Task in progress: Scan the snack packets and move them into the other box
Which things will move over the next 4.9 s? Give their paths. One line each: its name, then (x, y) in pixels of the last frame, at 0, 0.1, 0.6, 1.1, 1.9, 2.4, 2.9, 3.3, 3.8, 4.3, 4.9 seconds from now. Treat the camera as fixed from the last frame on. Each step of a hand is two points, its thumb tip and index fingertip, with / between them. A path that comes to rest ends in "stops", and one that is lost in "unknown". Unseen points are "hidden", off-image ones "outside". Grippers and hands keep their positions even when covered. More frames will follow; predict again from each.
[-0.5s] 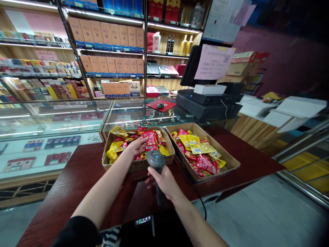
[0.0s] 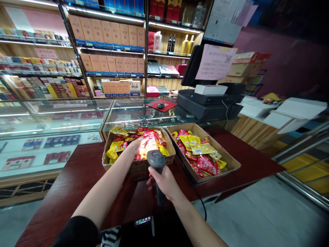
gray handheld barcode scanner: (158, 172) (158, 171) (174, 147) (218, 139) (172, 143) (152, 146) (158, 143) (160, 158) (157, 168) (159, 168) (167, 157)
red snack packet: (150, 141) (150, 140) (159, 140) (207, 131) (184, 134) stops
gold snack packet: hidden hidden hidden hidden hidden (142, 144) (146, 138) (148, 138) (148, 138) (149, 139) (152, 141)
left hand: (150, 138)/(146, 138) (150, 138)/(146, 138) (157, 138)/(155, 137) (196, 130)/(196, 129) (152, 135)/(151, 133) (138, 145)/(140, 141) (142, 139)/(141, 146) (148, 133)/(150, 135) (147, 137)/(148, 136) (147, 137)/(147, 136) (151, 139)/(152, 138)
right hand: (148, 167)/(151, 173) (148, 167)/(151, 172) (169, 143)/(168, 140) (212, 133)/(214, 132) (167, 138)/(166, 137) (146, 143)/(147, 143) (154, 138)/(153, 137) (154, 152)/(154, 148) (148, 163)/(150, 166) (149, 163)/(151, 166) (160, 153)/(161, 149)

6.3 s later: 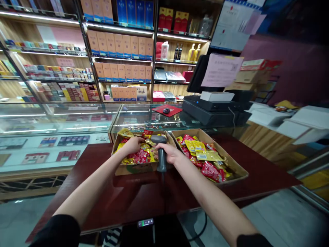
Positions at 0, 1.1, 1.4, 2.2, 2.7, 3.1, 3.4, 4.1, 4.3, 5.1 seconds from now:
gray handheld barcode scanner: (161, 151) (169, 150) (169, 151) (166, 173) (165, 171) (166, 171) (169, 161) (211, 145) (209, 146) (155, 156)
red snack packet: hidden (152, 147) (153, 145) (156, 141) (156, 140) (156, 140) (156, 139) (191, 139) (189, 141) (189, 141)
left hand: (141, 145)/(146, 143) (155, 145)/(153, 145) unknown
right hand: (156, 147)/(155, 146) (165, 148)/(163, 143) (165, 148)/(163, 143) (157, 165)/(159, 168) (155, 164)/(156, 168) (155, 164)/(157, 168) (162, 158)/(163, 155) (208, 138)/(211, 138) (206, 139)/(207, 137) (154, 151)/(152, 150)

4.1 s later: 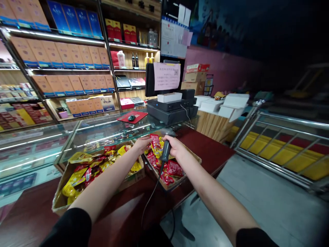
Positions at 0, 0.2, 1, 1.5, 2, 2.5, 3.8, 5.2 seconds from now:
gray handheld barcode scanner: (167, 145) (165, 146) (111, 176) (126, 173) (128, 163) (123, 166) (113, 197) (177, 139)
red snack packet: hidden hidden hidden hidden (117, 166) (113, 159) (109, 159) (154, 143)
left hand: (155, 139)/(152, 138) (153, 142)/(150, 140) (91, 174)/(87, 172) (105, 169)/(108, 169) (114, 169)/(120, 166) (107, 158)/(109, 156) (109, 159)/(111, 158) (161, 142)/(160, 143)
right hand: (163, 140)/(165, 139) (161, 140)/(162, 139) (109, 172)/(106, 171) (124, 168)/(121, 167) (128, 156)/(125, 155) (121, 160)/(121, 156) (103, 193)/(109, 193) (173, 134)/(174, 133)

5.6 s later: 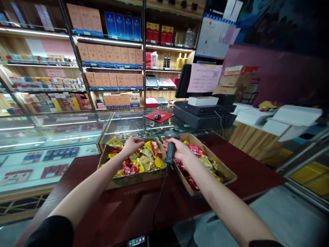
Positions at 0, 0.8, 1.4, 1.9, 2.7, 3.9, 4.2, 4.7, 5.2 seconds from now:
gray handheld barcode scanner: (171, 148) (147, 162) (155, 155) (154, 157) (146, 173) (164, 156) (187, 146) (207, 145) (167, 148)
gold snack packet: hidden (128, 147) (144, 152) (143, 153) (142, 147) (152, 151) (173, 144) (188, 146) (188, 146)
left hand: (146, 143)/(144, 143) (126, 147)/(126, 148) (144, 160)/(144, 155) (142, 150)/(141, 149) (141, 147)/(142, 145) (154, 147)/(154, 148) (174, 143)/(173, 140) (189, 139)/(188, 139) (145, 142)/(145, 139)
right hand: (167, 141)/(167, 141) (144, 155)/(143, 155) (153, 149)/(149, 147) (149, 152)/(150, 151) (139, 169)/(142, 170) (161, 148)/(161, 149) (183, 140)/(186, 142) (203, 137)/(206, 140) (163, 140)/(164, 141)

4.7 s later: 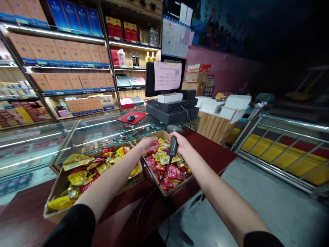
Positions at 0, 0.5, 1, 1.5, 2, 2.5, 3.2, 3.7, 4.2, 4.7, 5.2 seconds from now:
gray handheld barcode scanner: (174, 141) (135, 153) (119, 167) (120, 168) (121, 169) (121, 175) (109, 192) (109, 192) (131, 166) (164, 154) (143, 161)
red snack packet: hidden hidden hidden (108, 160) (114, 160) (112, 158) (110, 155) (111, 155) (119, 156) (151, 149) (148, 148)
left hand: (158, 139)/(158, 138) (112, 151)/(112, 147) (94, 162)/(96, 162) (98, 179)/(106, 174) (104, 167)/(105, 163) (107, 160)/(104, 159) (103, 159)/(103, 157) (105, 159)/(104, 157) (114, 157)/(113, 156) (148, 149)/(147, 148) (121, 155)/(120, 153)
right hand: (170, 134)/(172, 136) (131, 146)/(131, 147) (115, 162)/(114, 162) (117, 162)/(114, 161) (116, 165)/(114, 165) (111, 173)/(114, 167) (97, 190)/(104, 190) (97, 190)/(103, 193) (123, 163)/(124, 160) (160, 148)/(160, 147) (136, 156)/(135, 153)

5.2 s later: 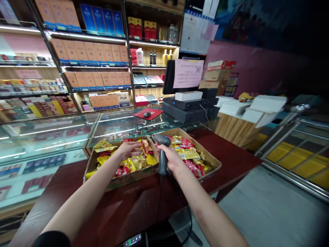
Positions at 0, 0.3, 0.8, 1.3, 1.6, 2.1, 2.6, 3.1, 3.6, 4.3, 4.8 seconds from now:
gray handheld barcode scanner: (163, 152) (139, 158) (133, 162) (139, 155) (141, 156) (141, 160) (134, 185) (132, 181) (131, 181) (159, 159) hidden
red snack packet: hidden hidden hidden (127, 156) (128, 150) (128, 149) (127, 152) (126, 149) (126, 149) (144, 151) (187, 167)
left hand: (142, 145)/(141, 144) (120, 150)/(120, 147) (117, 175)/(120, 171) (125, 160)/(124, 157) (129, 156)/(129, 147) (131, 149)/(130, 150) (128, 153)/(129, 153) (128, 152)/(129, 151) (128, 151)/(129, 151) (145, 151)/(145, 150) (184, 156)/(181, 152)
right hand: (157, 147)/(156, 145) (134, 152)/(134, 152) (129, 156)/(128, 157) (135, 150)/(133, 149) (135, 152)/(135, 149) (138, 155)/(137, 152) (125, 182)/(130, 183) (123, 177)/(127, 181) (122, 179)/(125, 184) (154, 154)/(154, 150) unknown

